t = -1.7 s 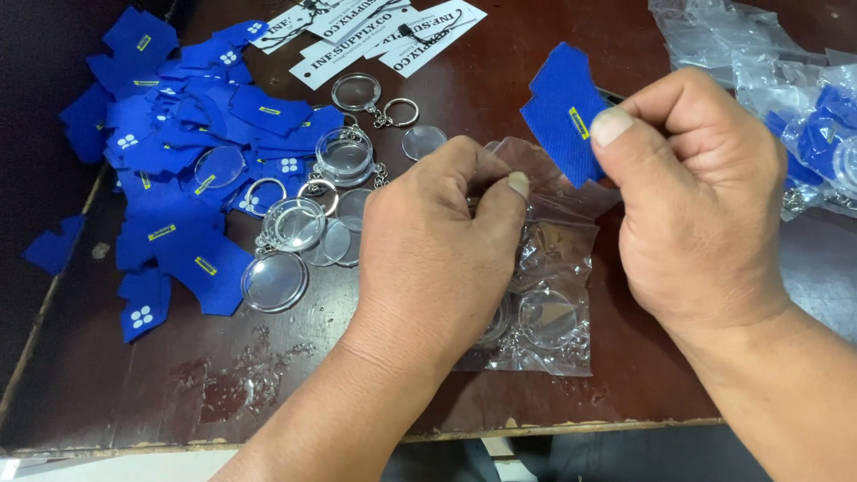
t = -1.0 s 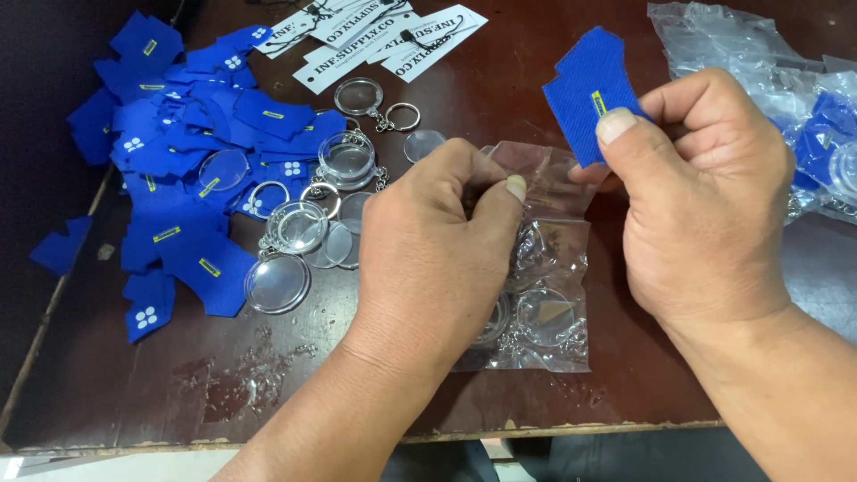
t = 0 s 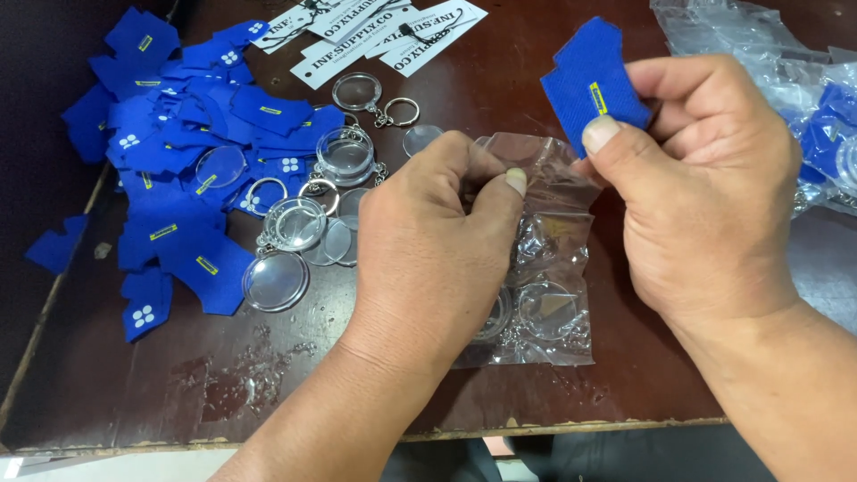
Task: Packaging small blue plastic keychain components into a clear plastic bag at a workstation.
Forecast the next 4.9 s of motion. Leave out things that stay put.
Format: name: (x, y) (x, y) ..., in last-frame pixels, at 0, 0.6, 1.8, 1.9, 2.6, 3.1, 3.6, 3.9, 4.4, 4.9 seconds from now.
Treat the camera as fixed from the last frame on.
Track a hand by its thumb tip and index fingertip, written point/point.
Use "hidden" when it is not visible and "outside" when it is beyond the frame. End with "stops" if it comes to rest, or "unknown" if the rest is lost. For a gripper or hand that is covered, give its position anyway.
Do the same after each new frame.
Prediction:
blue piece with yellow label: (593, 88) (611, 80) (610, 82) (610, 80) (563, 123) (619, 71) (611, 72) (582, 92) (566, 101) (600, 86)
left hand: (507, 179)/(501, 209) (511, 181)/(505, 210) (509, 175)/(506, 208) (510, 175)/(507, 210) (500, 165)/(498, 209) (516, 181)/(505, 221) (529, 197)/(486, 225) (529, 197)/(483, 225) (524, 187)/(489, 225) (527, 187)/(487, 230)
right hand: (588, 124)/(623, 83) (604, 106)/(630, 110) (584, 126)/(609, 111) (591, 122)/(616, 109) (590, 129)/(590, 150) (629, 99)/(634, 97) (626, 102)/(628, 99) (604, 118)/(604, 118) (586, 125)/(589, 123) (592, 131)/(605, 130)

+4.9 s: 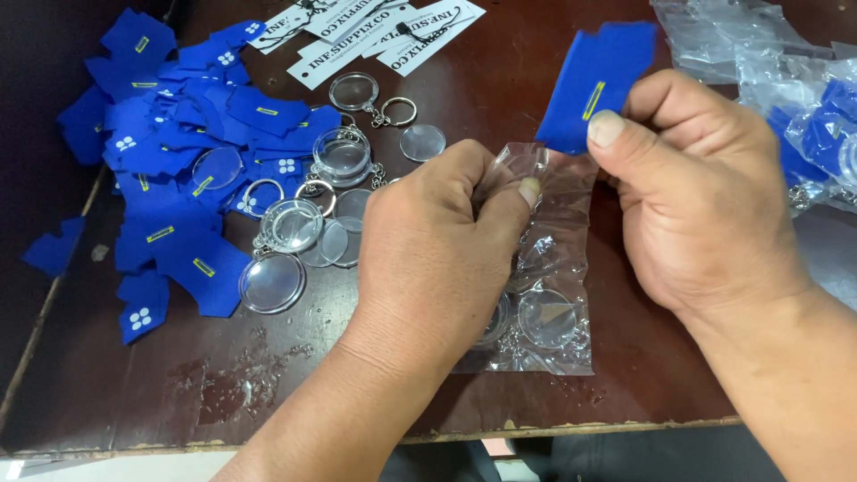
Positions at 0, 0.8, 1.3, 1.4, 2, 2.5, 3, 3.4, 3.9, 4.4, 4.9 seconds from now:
blue piece with yellow label: (597, 84) (576, 97) (576, 109) (572, 120) (552, 141) (552, 153) (554, 138) (550, 149) (538, 182) (534, 225) (597, 122)
clear plastic bag of keychains: (541, 261) (540, 264) (539, 262) (537, 262) (536, 260) (536, 261) (540, 249) (529, 252) (519, 246) (522, 247) (573, 112)
left hand: (524, 186)/(484, 230) (519, 174)/(489, 227) (523, 168)/(476, 230) (523, 165)/(478, 231) (519, 165)/(501, 219) (519, 162)/(496, 224) (506, 154)/(486, 221) (500, 145)/(463, 223) (485, 137)/(443, 215) (487, 138)/(472, 216) (449, 118)/(433, 71)
right hand: (589, 130)/(603, 129) (583, 121)/(573, 142) (599, 122)/(587, 146) (603, 133)/(599, 159) (575, 147)/(558, 147) (583, 138)/(584, 111) (577, 132)/(578, 80) (553, 146)/(563, 76) (548, 148)/(561, 170) (536, 209)/(535, 191) (629, 55)/(633, 61)

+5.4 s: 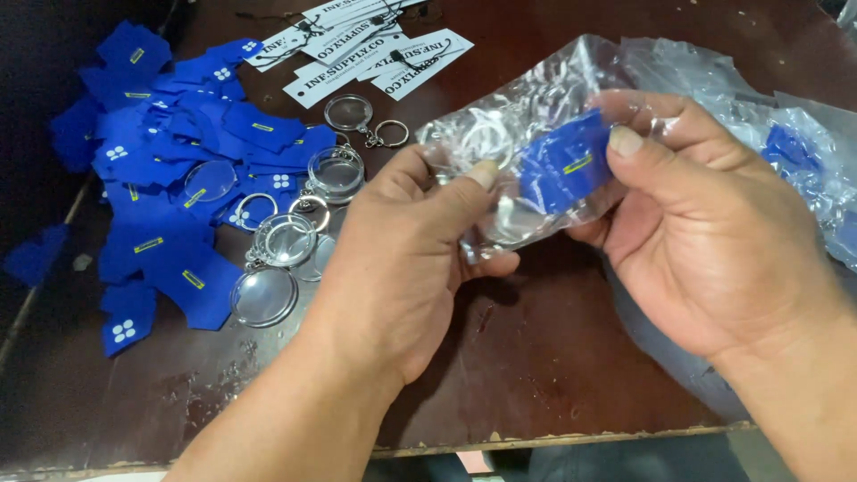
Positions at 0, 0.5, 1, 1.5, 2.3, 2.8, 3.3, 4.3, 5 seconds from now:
blue piece with yellow label: (569, 162) (541, 161) (528, 155) (521, 153) (515, 156) (513, 162) (536, 172) (490, 182) (527, 232)
clear plastic bag of keychains: (533, 150) (515, 148) (518, 146) (523, 157) (522, 159) (530, 171) (534, 180) (528, 192) (568, 173)
left hand: (490, 166)/(486, 161) (467, 167)/(462, 155) (476, 167)/(468, 136) (486, 195)/(473, 142) (468, 191)/(463, 138) (463, 178)/(458, 153) (463, 184)/(478, 158) (482, 177)/(471, 181) (459, 150)/(483, 163)
right hand: (615, 141)/(604, 103) (582, 177)/(604, 159) (574, 180)/(595, 167) (561, 193)/(570, 173) (581, 198)/(582, 190) (583, 181)/(566, 167) (584, 191)/(579, 170) (549, 222)/(526, 172) (626, 144)/(613, 120)

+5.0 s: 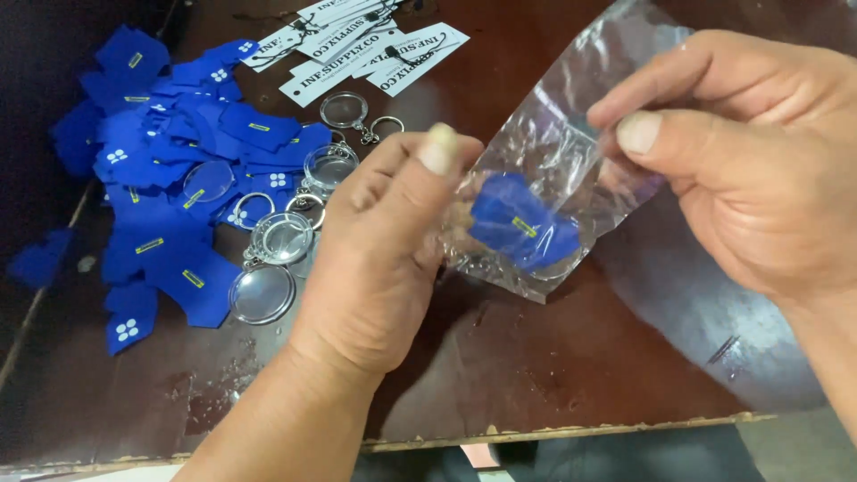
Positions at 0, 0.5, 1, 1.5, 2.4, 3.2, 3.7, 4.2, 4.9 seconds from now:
blue piece with yellow label: (522, 224) (532, 230) (540, 233) (525, 228) (501, 229) (487, 261) hidden hidden hidden
clear plastic bag of keychains: (562, 163) (548, 185) (562, 173) (539, 159) (508, 161) (508, 213) hidden hidden hidden
left hand: (446, 142)/(475, 155) (534, 226)/(541, 215) (545, 240)/(563, 219) (534, 234)/(542, 212) (468, 145)/(490, 183) (464, 182)/(493, 182) (449, 192)/(450, 207) (406, 174)/(408, 181) (421, 203)/(419, 196)
right hand: (620, 132)/(606, 108) (589, 139)/(574, 123) (591, 107)/(576, 99) (617, 89)/(593, 71) (626, 152)/(579, 155) (655, 146)/(622, 128) (356, 175)/(334, 151) (177, 170)/(163, 165) (141, 152)/(137, 140)

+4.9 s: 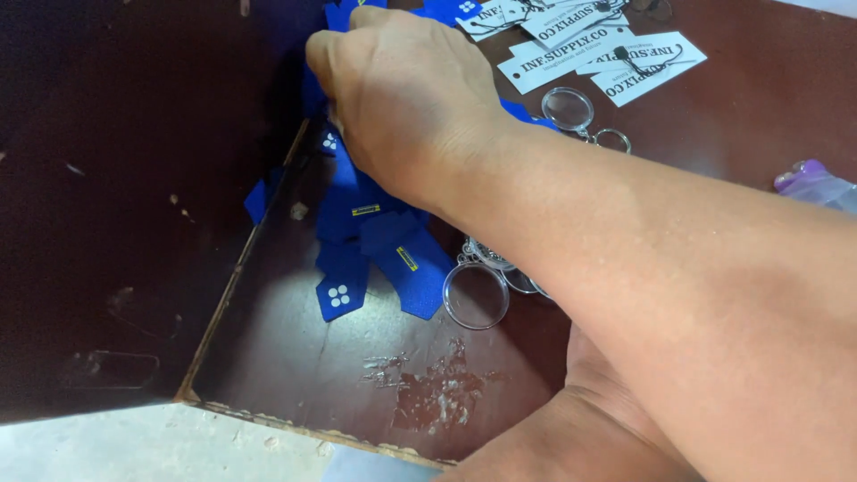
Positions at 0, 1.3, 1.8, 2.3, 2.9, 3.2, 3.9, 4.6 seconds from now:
blue piece with yellow label: hidden hidden hidden (752, 356) (755, 354) (751, 337) (741, 336) (757, 338)
clear plastic bag of keychains: hidden (702, 377) (728, 391) (768, 324) (780, 319) (763, 290) (754, 289) (781, 297)
small blue piece with four white dots: (331, 145) (564, 179) (669, 187) outside outside outside outside outside
left hand: (617, 240)/(603, 227) (673, 308)/(678, 277) (688, 294)/(690, 317) (733, 276)/(728, 243) (736, 256)/(727, 287) (705, 249)/(718, 270) (711, 240)/(708, 264) (757, 225)/(733, 256)
right hand: (349, 110)/(352, 98) (519, 168)/(483, 136) (555, 84)/(569, 146) outside outside outside outside outside

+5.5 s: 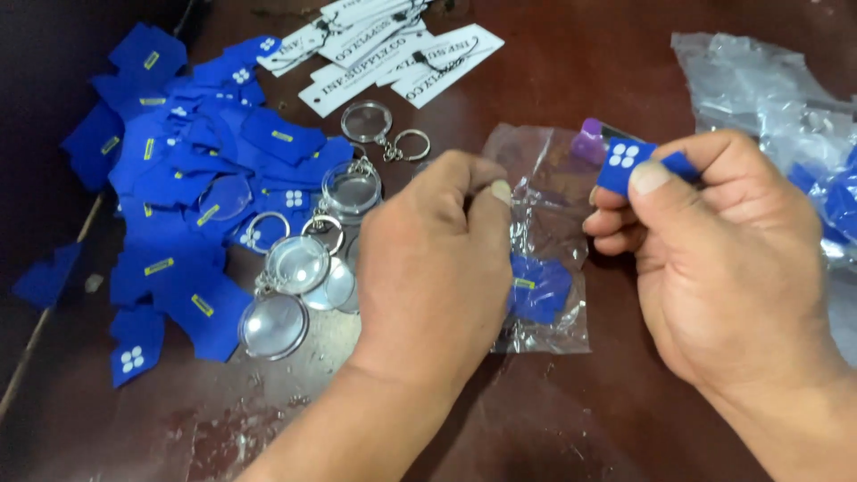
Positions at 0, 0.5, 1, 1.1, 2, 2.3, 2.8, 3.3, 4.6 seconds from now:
blue piece with yellow label: (534, 289) (531, 291) (534, 313) (537, 319) (530, 316) (532, 316) (530, 316) (532, 316) (527, 344)
clear plastic bag of keychains: (540, 242) (540, 247) (546, 270) (550, 275) (537, 274) (539, 273) (539, 274) (539, 273) (548, 297)
small blue piece with four white dots: (637, 165) (631, 174) (618, 172) (603, 186) (581, 200) (601, 183) (614, 165) (623, 169) (612, 145)
left hand: (489, 190)/(504, 201) (500, 192)/(508, 197) (505, 212)/(513, 220) (511, 218)/(514, 233) (503, 221)/(508, 230) (501, 218)/(506, 221) (499, 212)/(501, 229) (497, 207)/(506, 228) (511, 213)/(511, 245)
right hand: (639, 170)/(644, 171) (636, 175)/(638, 168) (641, 177)/(637, 154) (618, 192)/(608, 165) (597, 195)/(580, 185) (617, 187)/(611, 167) (627, 175)/(634, 169) (648, 166)/(642, 167) (653, 134)/(643, 146)

